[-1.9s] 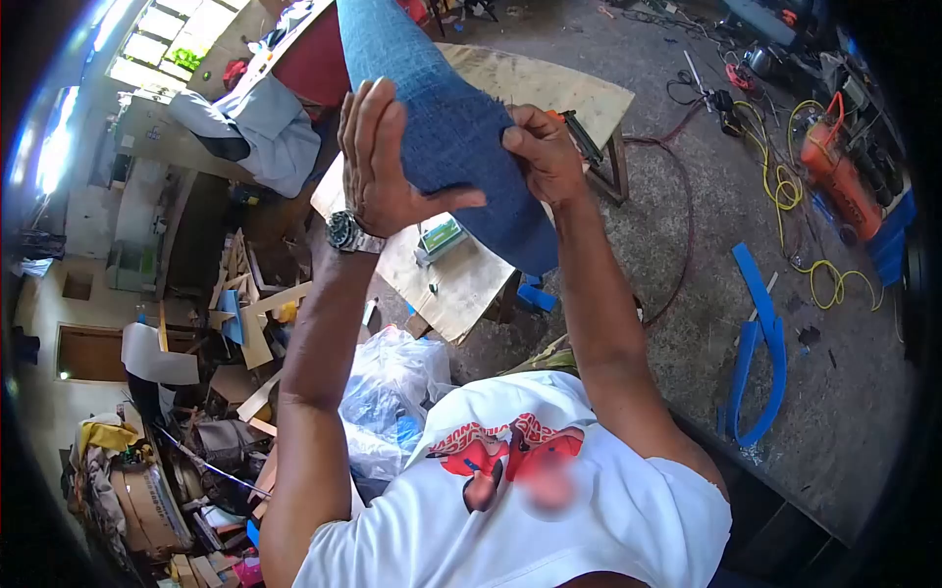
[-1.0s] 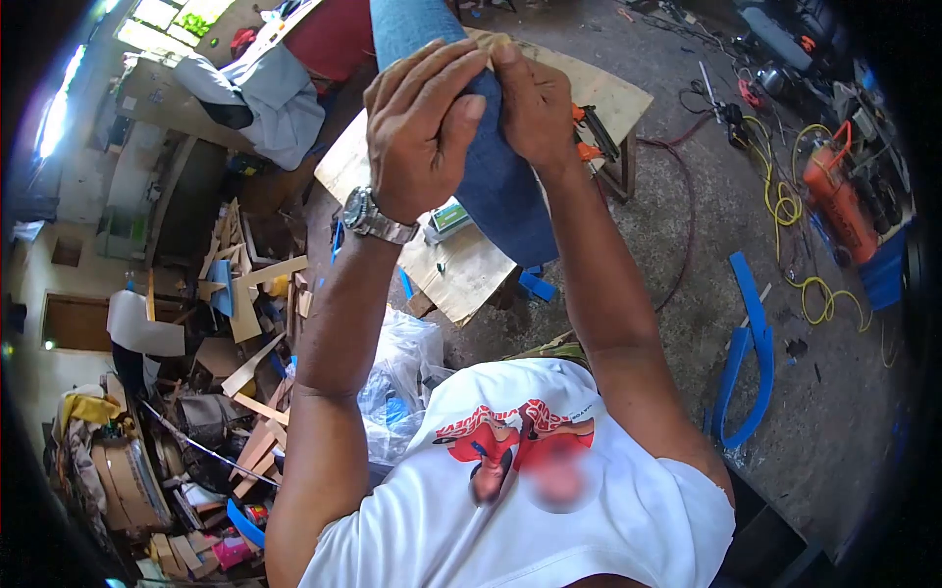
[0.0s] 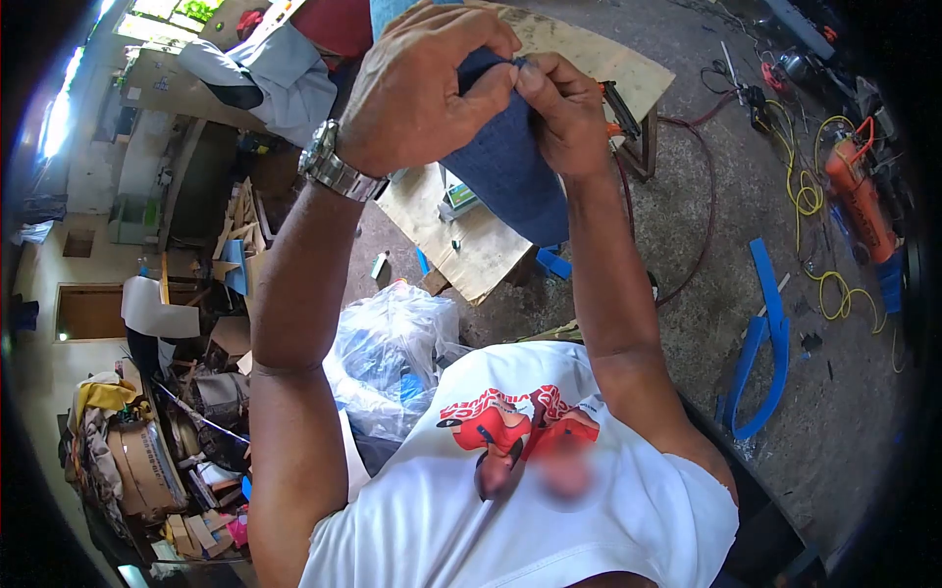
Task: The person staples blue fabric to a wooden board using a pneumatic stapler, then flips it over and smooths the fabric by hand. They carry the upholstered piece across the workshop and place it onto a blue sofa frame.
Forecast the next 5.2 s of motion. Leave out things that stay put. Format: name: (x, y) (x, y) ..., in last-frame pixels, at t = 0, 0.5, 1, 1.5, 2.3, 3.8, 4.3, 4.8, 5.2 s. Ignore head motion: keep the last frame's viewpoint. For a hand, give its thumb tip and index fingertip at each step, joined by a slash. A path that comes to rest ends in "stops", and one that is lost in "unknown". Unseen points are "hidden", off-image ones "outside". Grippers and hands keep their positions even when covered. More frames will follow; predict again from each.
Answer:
blue upholstered wooden board: (489, 132) (450, 82) (452, 87) (459, 96) (459, 88) (472, 85) (503, 85) (500, 48) (489, 50)
orange pneumatic stapler: (615, 112) (615, 112) (615, 112) (615, 112) (615, 112) (593, 102) (669, 180) (687, 158) (674, 136)
left hand: (515, 74)/(507, 42) (296, 21)/outside (425, 156)/(368, 73) (343, 136)/(340, 69) (490, 181)/(383, 122) (492, 110)/(496, 94) (508, 91)/(502, 81) stops
right hand: (522, 75)/(507, 74) (510, 54)/(495, 61) (506, 44)/(488, 61) (501, 21)/(484, 45) (532, 13)/(493, 48) (582, 130)/(598, 118) (642, 232)/(639, 217) (685, 168)/(603, 183) (666, 145)/(585, 174)

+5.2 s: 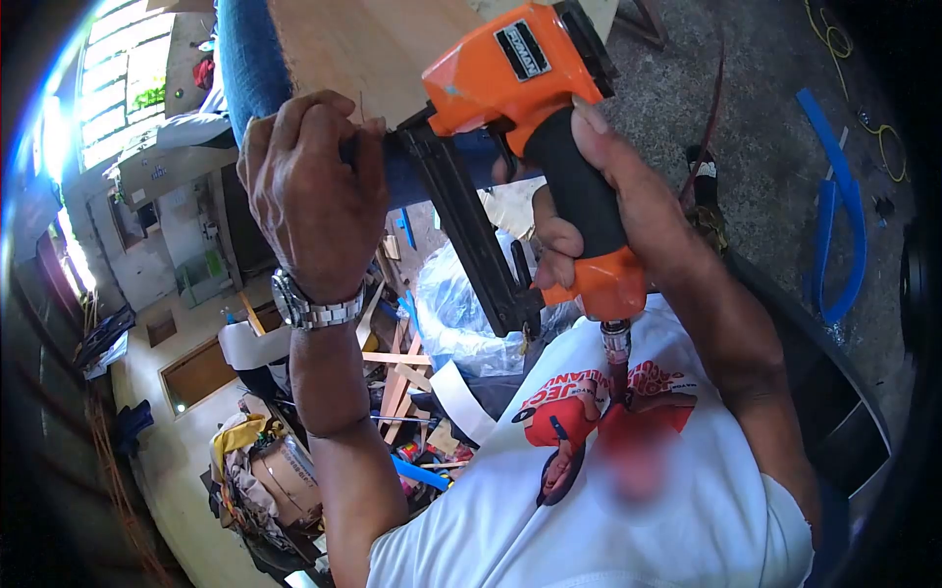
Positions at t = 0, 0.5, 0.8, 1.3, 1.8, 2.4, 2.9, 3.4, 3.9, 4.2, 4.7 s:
blue upholstered wooden board: (353, 59) (349, 51) (327, 89) (339, 164) (308, 146) (358, 86) (350, 79) (312, 87) (340, 73) (338, 92) (319, 77)
orange pneumatic stapler: (530, 147) (524, 134) (519, 134) (512, 203) (519, 204) (557, 166) (524, 163) (491, 160) (622, 138) (586, 103) (542, 75)
left hand: (367, 126)/(347, 126) (358, 116)/(340, 127) (236, 164)/(229, 115) (229, 243)/(229, 183) (315, 231)/(250, 190) (334, 156)/(314, 130) (324, 146)/(311, 116) (284, 125)/(237, 101) (353, 163)/(301, 134) (322, 186)/(282, 146) (316, 186)/(292, 161)
right hand: (585, 95)/(501, 171) (586, 87)/(497, 164) (574, 79)/(490, 161) (601, 140)/(486, 178) (607, 153)/(494, 177) (653, 145)/(534, 171) (627, 133)/(499, 175) (573, 107)/(464, 177) (694, 233)/(593, 149) (582, 199)/(577, 148) (567, 179)/(543, 81)

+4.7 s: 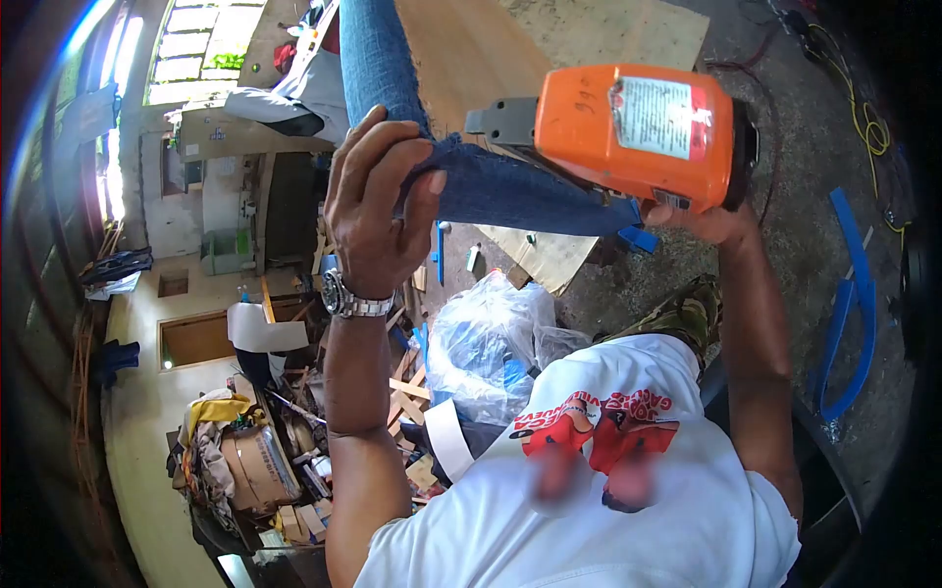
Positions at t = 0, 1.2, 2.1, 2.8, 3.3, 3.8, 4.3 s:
blue upholstered wooden board: (449, 88) (438, 93) (438, 39) (427, 43) (419, 62) (424, 39) (411, 48)
orange pneumatic stapler: (626, 140) (568, 110) (580, 119) (574, 70) (556, 66) (579, 91) (580, 81)
left hand: (436, 172)/(422, 145) (385, 237)/(354, 95) (373, 105)/(343, 108) (441, 135)/(355, 107) (454, 159)/(360, 112) (494, 172)/(362, 103) (491, 180)/(362, 103)
right hand: (630, 223)/(625, 144) (590, 175)/(574, 123) (611, 167)/(582, 123) (625, 135)/(580, 86) (614, 137)/(558, 89) (618, 122)/(588, 96) (620, 122)/(584, 86)

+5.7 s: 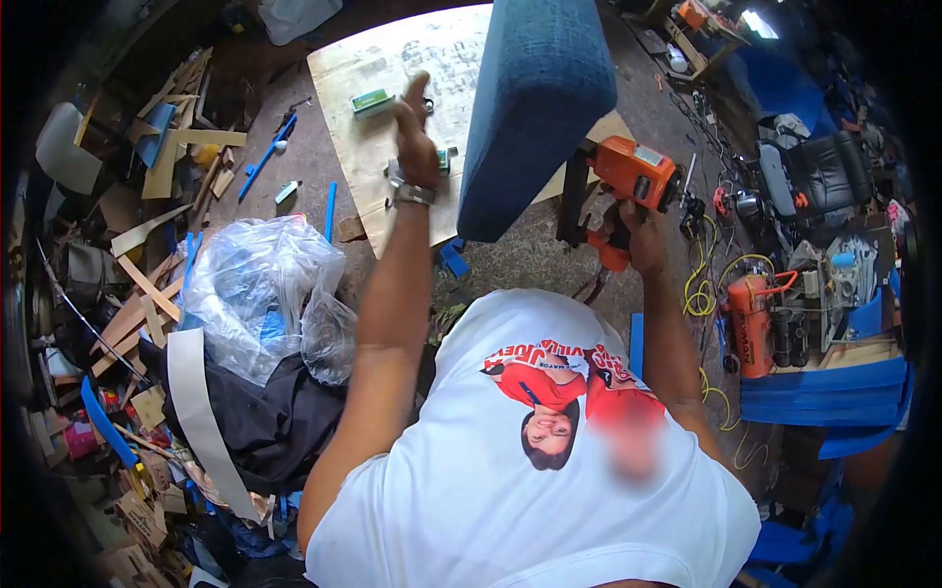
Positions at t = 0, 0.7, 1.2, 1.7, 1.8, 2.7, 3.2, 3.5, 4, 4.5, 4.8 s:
blue upholstered wooden board: (537, 88) (537, 88) (537, 88) outside outside (604, 14) outside outside outside outside outside
orange pneumatic stapler: (618, 191) (597, 238) (627, 289) (647, 329) (651, 336) (696, 288) (741, 220) (742, 151) (709, 63) (676, 4) outside
left hand: (391, 103)/(422, 76) (408, 318)/(409, 324) (406, 287)/(401, 284) (697, 83)/(656, 10) (696, 89)/(649, 27) outside outside outside outside outside outside
right hand: (622, 201)/(612, 195) (578, 243)/(582, 235) (603, 313)/(602, 306) (634, 316)/(626, 316) (636, 316)/(627, 316) (678, 298)/(670, 310) (730, 226)/(728, 236) (733, 165)/(732, 175) (711, 92)/(712, 100) (670, 13)/(673, 18) outside

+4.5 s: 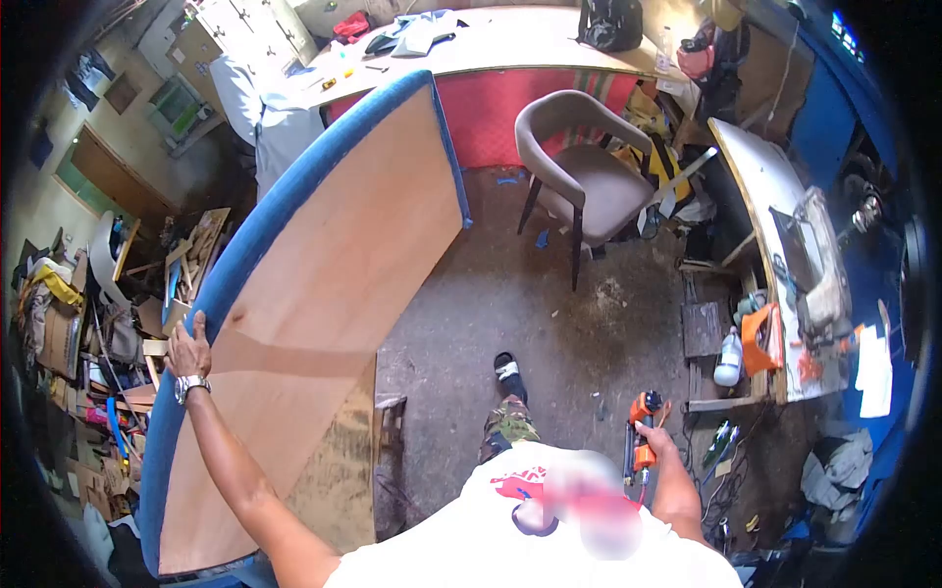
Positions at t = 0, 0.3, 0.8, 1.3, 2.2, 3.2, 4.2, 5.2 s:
blue upholstered wooden board: (312, 309) (346, 220) (393, 134) (412, 128) (403, 139) (385, 151) (378, 360) (333, 366)
orange pneumatic stapler: (642, 429) (608, 320) (591, 168) (571, 166) (559, 162) stops
left hand: (198, 314)/(177, 321) (310, 165)/(279, 164) (365, 93)/(341, 116) (373, 100)/(343, 129) (394, 131)/(356, 115) (399, 115)/(353, 124) (333, 375)/(345, 450) (374, 384)/(400, 393)
right hand: (636, 425)/(637, 435) (607, 325)/(608, 332) (594, 181)/(602, 175) (570, 179)/(579, 176) (437, 125)/(429, 147) (458, 142)/(454, 160) unknown

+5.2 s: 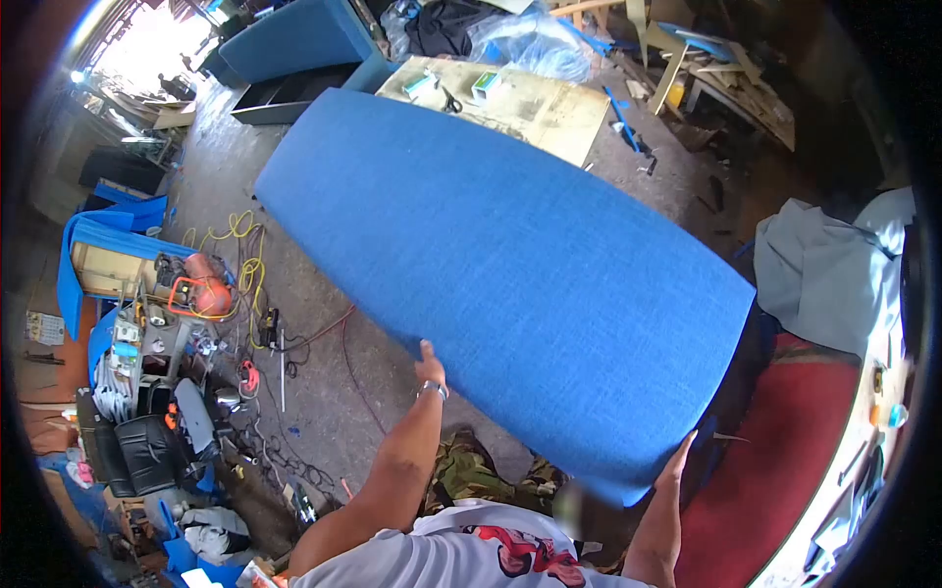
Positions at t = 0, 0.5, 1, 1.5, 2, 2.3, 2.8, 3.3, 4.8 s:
blue upholstered wooden board: (508, 272) (494, 246) (522, 257) (530, 257) (530, 257) (530, 257) (530, 257) (530, 257) (550, 251)
orange pneumatic stapler: outside outside outside outside outside outside outside outside (741, 532)
left hand: (426, 339)/(423, 352) (474, 352)/(449, 314) (462, 364)/(460, 317) (424, 438)/(417, 419) (474, 396)/(468, 386) (450, 462)/(441, 450) (408, 514)/(399, 497) (498, 520)/(491, 499) (694, 354)/(697, 327)
right hand: (695, 435)/(686, 430) (645, 397)/(656, 408) (486, 519)/(480, 523) (524, 542)/(525, 538) outside outside (550, 580)/(549, 585) outside (726, 538)/(718, 544)

